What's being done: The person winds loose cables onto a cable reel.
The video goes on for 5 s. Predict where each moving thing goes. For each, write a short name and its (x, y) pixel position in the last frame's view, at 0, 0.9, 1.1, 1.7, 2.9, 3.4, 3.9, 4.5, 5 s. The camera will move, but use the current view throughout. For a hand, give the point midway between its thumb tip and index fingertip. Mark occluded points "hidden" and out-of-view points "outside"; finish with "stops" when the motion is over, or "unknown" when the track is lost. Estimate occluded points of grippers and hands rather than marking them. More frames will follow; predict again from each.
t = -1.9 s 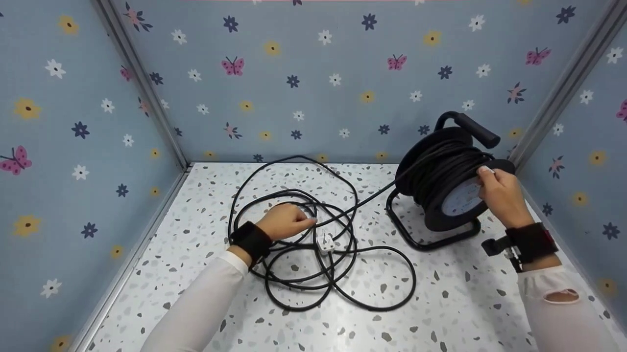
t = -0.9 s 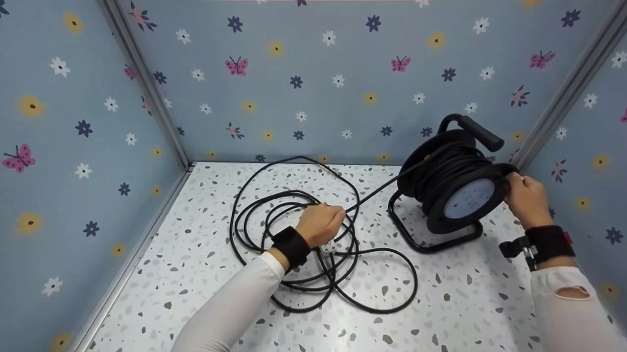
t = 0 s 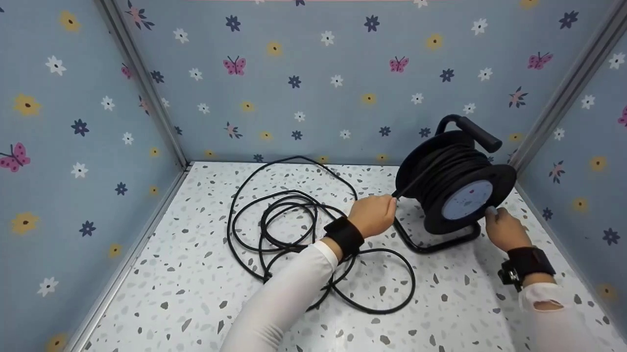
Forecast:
left hand: (384, 202) (350, 222) (330, 238) (323, 224) (233, 177) (236, 220) (259, 234) (280, 232) (298, 233)
right hand: (484, 205) (476, 212) (475, 213) (473, 214) (471, 216) (463, 219) (448, 222) (428, 225) (423, 225)

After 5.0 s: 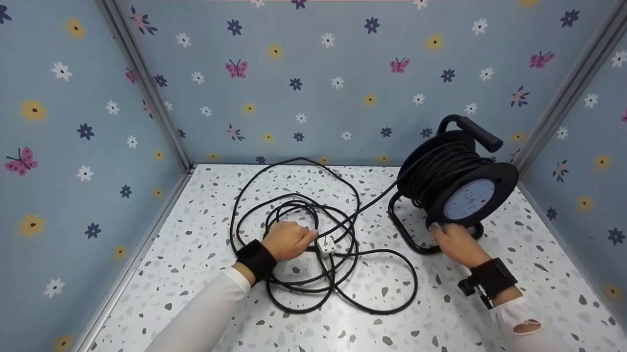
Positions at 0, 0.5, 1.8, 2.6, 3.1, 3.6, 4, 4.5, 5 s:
left hand: (300, 234) (324, 225) (377, 201) (383, 195) (318, 182) (282, 155) (270, 134) (269, 172) (296, 202)
right hand: (425, 225) (435, 210) (485, 173) (495, 174) (498, 175) (497, 175) (497, 174) (504, 178) (496, 202)

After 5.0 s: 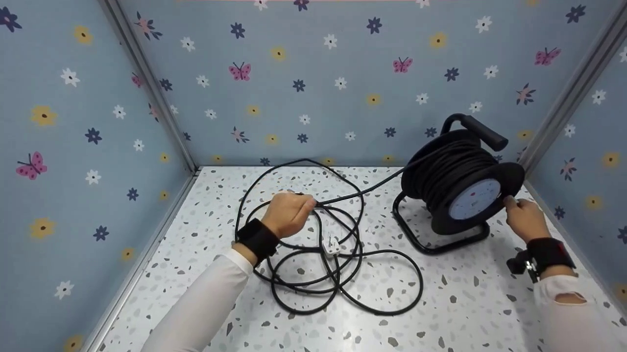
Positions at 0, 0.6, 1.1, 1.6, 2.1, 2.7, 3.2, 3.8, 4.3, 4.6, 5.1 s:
left hand: (301, 203) (331, 218) (359, 218) (377, 215) (394, 207) (400, 201) (338, 221) (285, 193) (253, 138) (251, 158) (260, 198)
right hand: (502, 201) (486, 213) (465, 228) (449, 228) (439, 234) (436, 230) stops

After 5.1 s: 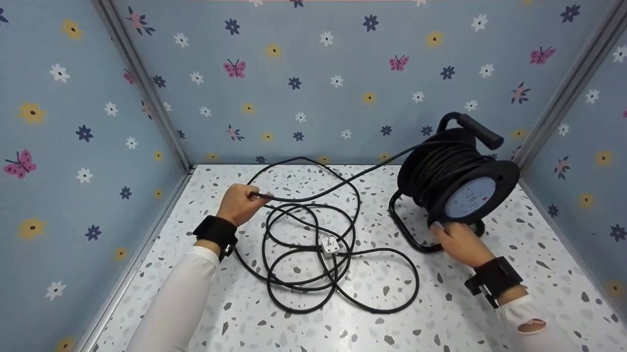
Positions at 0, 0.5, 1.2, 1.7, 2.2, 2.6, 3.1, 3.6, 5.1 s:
left hand: (256, 197) (259, 221) (280, 242) (304, 246) (321, 238) (339, 229) (357, 218) (377, 203) (298, 149)
right hand: (430, 227) (428, 225) (435, 211) (449, 195) (464, 181) (487, 173) (504, 172) (508, 179) (501, 195)

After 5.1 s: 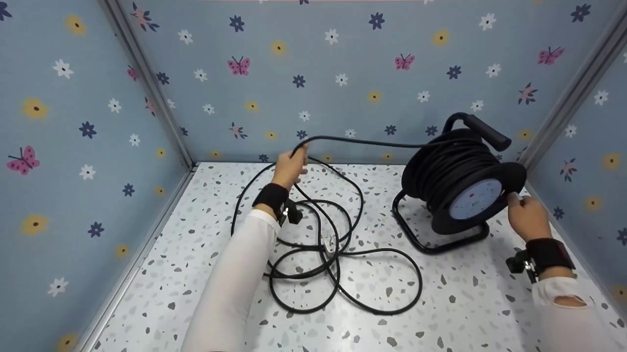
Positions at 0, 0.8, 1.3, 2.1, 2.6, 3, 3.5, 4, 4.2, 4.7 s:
left hand: (302, 148) (307, 180) (340, 242) (264, 134) (163, 139) (227, 209) (297, 203) unknown

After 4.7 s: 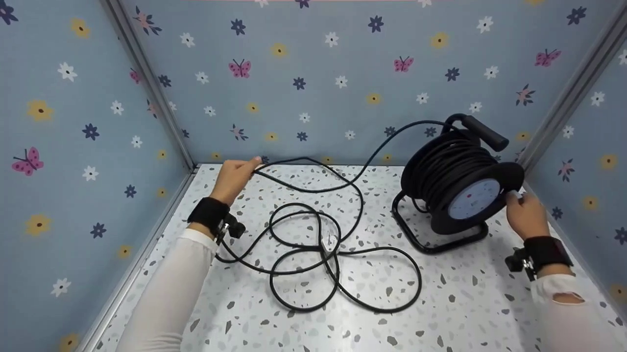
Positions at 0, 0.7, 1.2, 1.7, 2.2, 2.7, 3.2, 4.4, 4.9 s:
left hand: (252, 169) (278, 233) (325, 222) (344, 217) (301, 154) (253, 127) (294, 205) (365, 218) (386, 208)
right hand: (506, 195) (505, 195) (505, 194) (504, 195) (506, 194) (507, 188) (500, 202) (447, 233) (437, 230)

